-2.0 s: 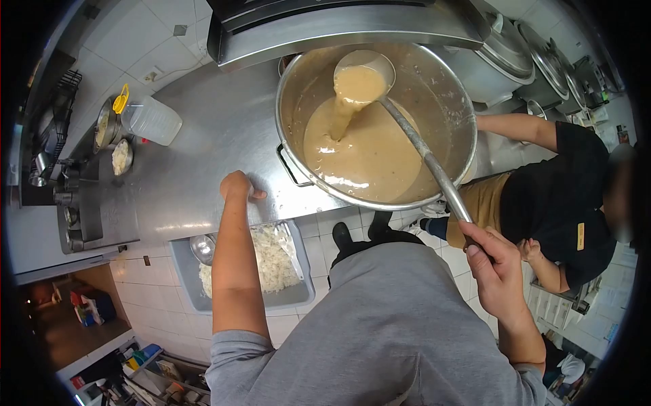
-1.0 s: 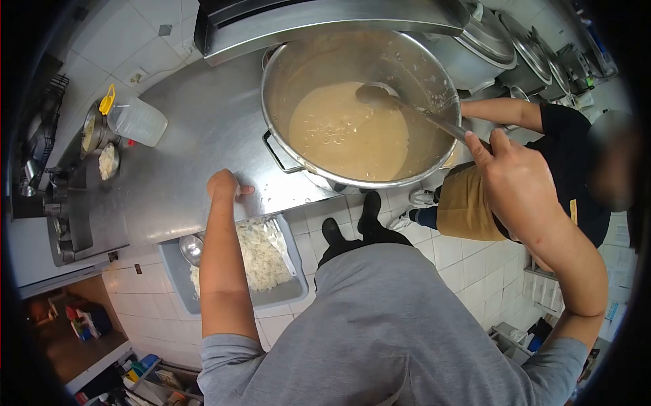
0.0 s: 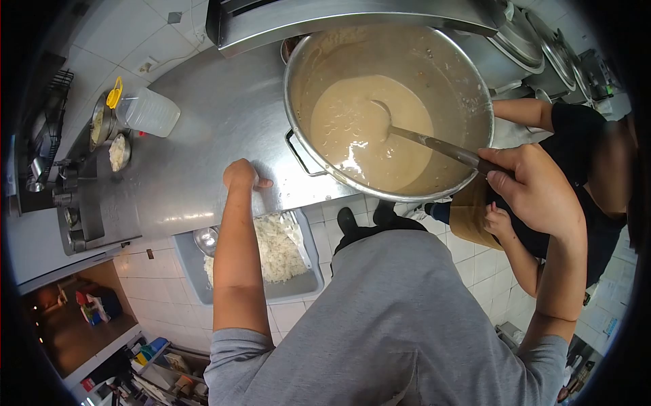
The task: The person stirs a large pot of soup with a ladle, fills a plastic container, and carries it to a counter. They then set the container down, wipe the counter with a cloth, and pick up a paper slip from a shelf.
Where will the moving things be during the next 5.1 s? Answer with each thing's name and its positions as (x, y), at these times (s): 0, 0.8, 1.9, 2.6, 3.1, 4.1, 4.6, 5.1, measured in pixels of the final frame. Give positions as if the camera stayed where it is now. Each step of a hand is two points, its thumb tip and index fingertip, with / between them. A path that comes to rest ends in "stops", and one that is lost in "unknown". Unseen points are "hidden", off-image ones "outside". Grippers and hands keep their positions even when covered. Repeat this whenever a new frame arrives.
long metal ladle: (429, 143) (398, 139) (399, 128) (416, 121) (447, 117) (432, 136) (400, 132) (399, 130)
right hand: (496, 177)/(486, 158) (471, 167)/(460, 156) (502, 172)/(488, 159) (521, 184)/(507, 167) (532, 172)/(521, 143) (504, 163)/(489, 143) (472, 155)/(462, 141) (496, 167)/(483, 156)

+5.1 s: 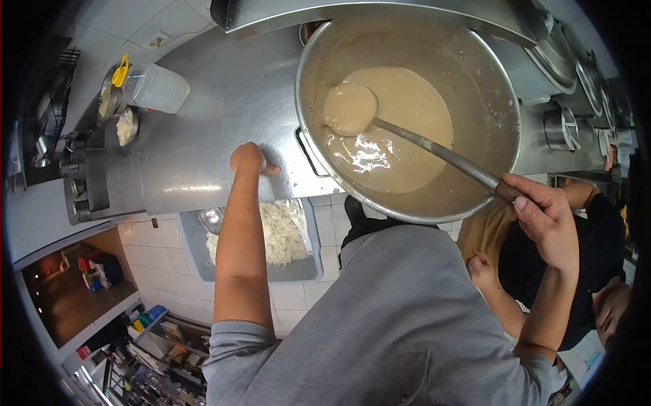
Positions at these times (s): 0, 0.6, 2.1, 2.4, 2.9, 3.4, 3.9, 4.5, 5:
long metal ladle: (420, 141) (436, 140) (469, 158) (468, 178) (415, 168) (424, 134) (453, 133) (456, 120) (425, 123)
right hand: (516, 203)/(504, 185) (526, 243)/(521, 213) (560, 183)/(539, 156) (549, 196)/(534, 178) (503, 198)/(482, 182) (500, 169)/(485, 154) (541, 171)/(516, 166) (516, 163)/(504, 144) (510, 185)/(495, 166)

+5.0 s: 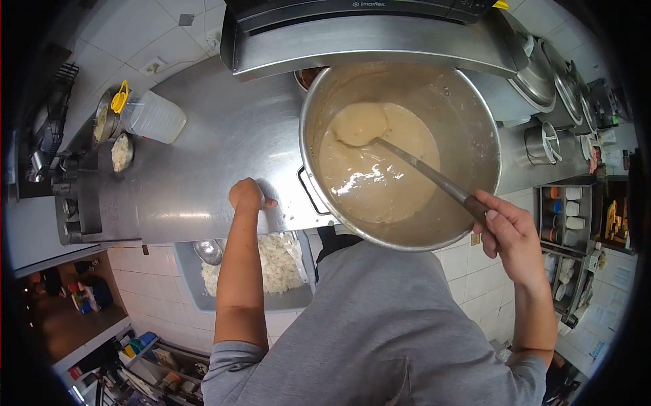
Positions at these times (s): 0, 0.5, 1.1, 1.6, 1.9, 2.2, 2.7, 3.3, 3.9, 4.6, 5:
long metal ladle: (415, 163) (420, 168) (436, 185) (460, 203) (478, 186) (510, 192) (476, 167) (444, 195) (417, 191) (417, 178) (415, 188)
right hand: (491, 213)/(478, 196) (502, 249)/(492, 223) (515, 260)/(502, 235) (538, 241)/(512, 232) (545, 197)/(527, 199) (537, 206)/(524, 195) (516, 207)/(514, 189) (514, 221)/(521, 229) (476, 233)/(485, 235) (495, 256)/(488, 241) (490, 285)/(491, 275)

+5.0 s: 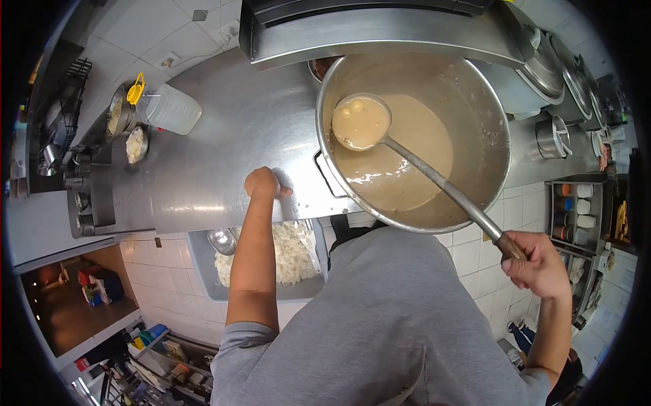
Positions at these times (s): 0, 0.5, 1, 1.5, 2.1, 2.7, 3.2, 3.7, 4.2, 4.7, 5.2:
long metal ladle: (427, 171) (423, 190) (414, 218) (422, 239) (434, 247) (522, 223) (537, 246) (515, 232) (534, 248) (495, 216) (421, 153)
right hand: (501, 267)/(502, 258) (476, 318)/(479, 301) (445, 363)/(458, 336) (451, 384)/(471, 356) (467, 385)/(479, 356) (526, 372)/(525, 341) (524, 346)/(527, 326) (501, 318)/(515, 305) (515, 354)/(520, 332) (511, 338)/(529, 308) (463, 270)/(476, 247)

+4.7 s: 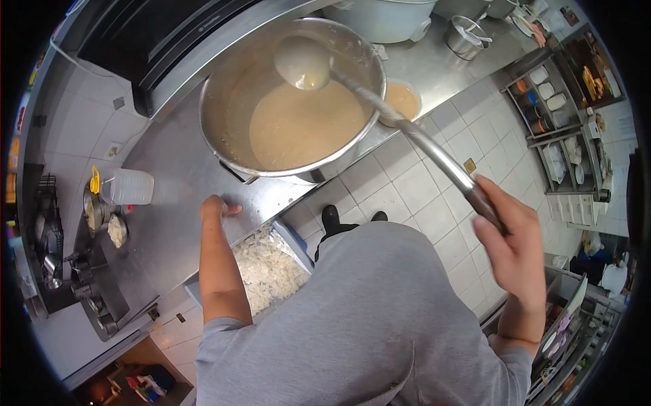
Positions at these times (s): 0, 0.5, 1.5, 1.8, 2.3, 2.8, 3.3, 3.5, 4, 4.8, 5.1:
long metal ladle: (397, 120) (306, 112) (285, 136) (285, 136) (285, 136) hidden hidden hidden hidden hidden hidden
round clear plastic soup container: (400, 103) (400, 103) (408, 98) (423, 95) (554, 123) (627, 218) (619, 273) (606, 296) (567, 350) (534, 381) (527, 384)
left hand: (239, 210)/(217, 209) (240, 211)/(218, 211) (396, 111)/(394, 118) (406, 113)/(403, 115) (537, 118)/(528, 100) (630, 200)/(623, 182) (623, 260)/(619, 257) (610, 284)/(606, 284) (571, 343)/(569, 344) (538, 377)/(537, 377) (532, 380)/(531, 381)
right hand: (478, 222)/(480, 176) (358, 176)/(351, 146) (420, 109)/(419, 112) (435, 108)/(434, 113) (557, 135)/(552, 140) unknown

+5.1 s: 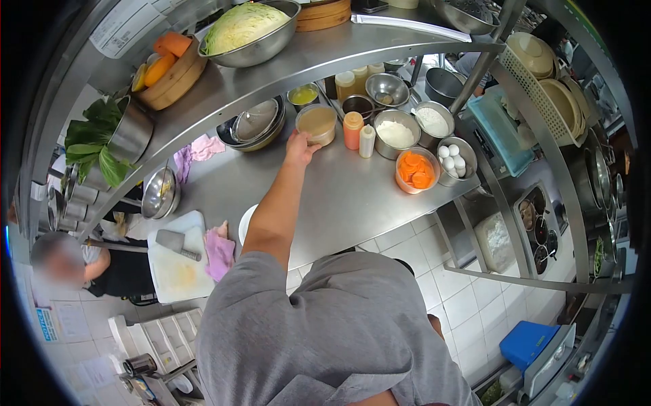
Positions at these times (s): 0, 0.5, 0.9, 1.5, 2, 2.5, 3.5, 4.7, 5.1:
round clear plastic soup container: (316, 124) (307, 135) stops
purple and pink cloth: (219, 252) (219, 252) (225, 250) (224, 260) (218, 195) (247, 181) (247, 181) (354, 203) (360, 207)
white round plate: (251, 224) (251, 224) (251, 224) (251, 224) (251, 224) (282, 223) (293, 128) (237, 159) (237, 159)
printed paper slip: hidden hidden hidden hidden hidden hidden hidden (50, 184) (66, 124)
left hand: (309, 135)/(304, 125) (299, 137)/(294, 132) (225, 242)/(224, 229) (234, 269)/(225, 254) (228, 199)/(224, 183) (284, 151)/(283, 146) (292, 163)/(293, 166) (56, 208)/(43, 200) (74, 145)/(63, 125)
right hand: (421, 318)/(419, 318) (424, 309)/(422, 311) (418, 301)/(420, 304) (323, 288)/(323, 285) (278, 256)/(285, 254) (302, 231)/(306, 235) (318, 139)/(316, 136) (342, 217)/(347, 208) (349, 218)/(355, 207)

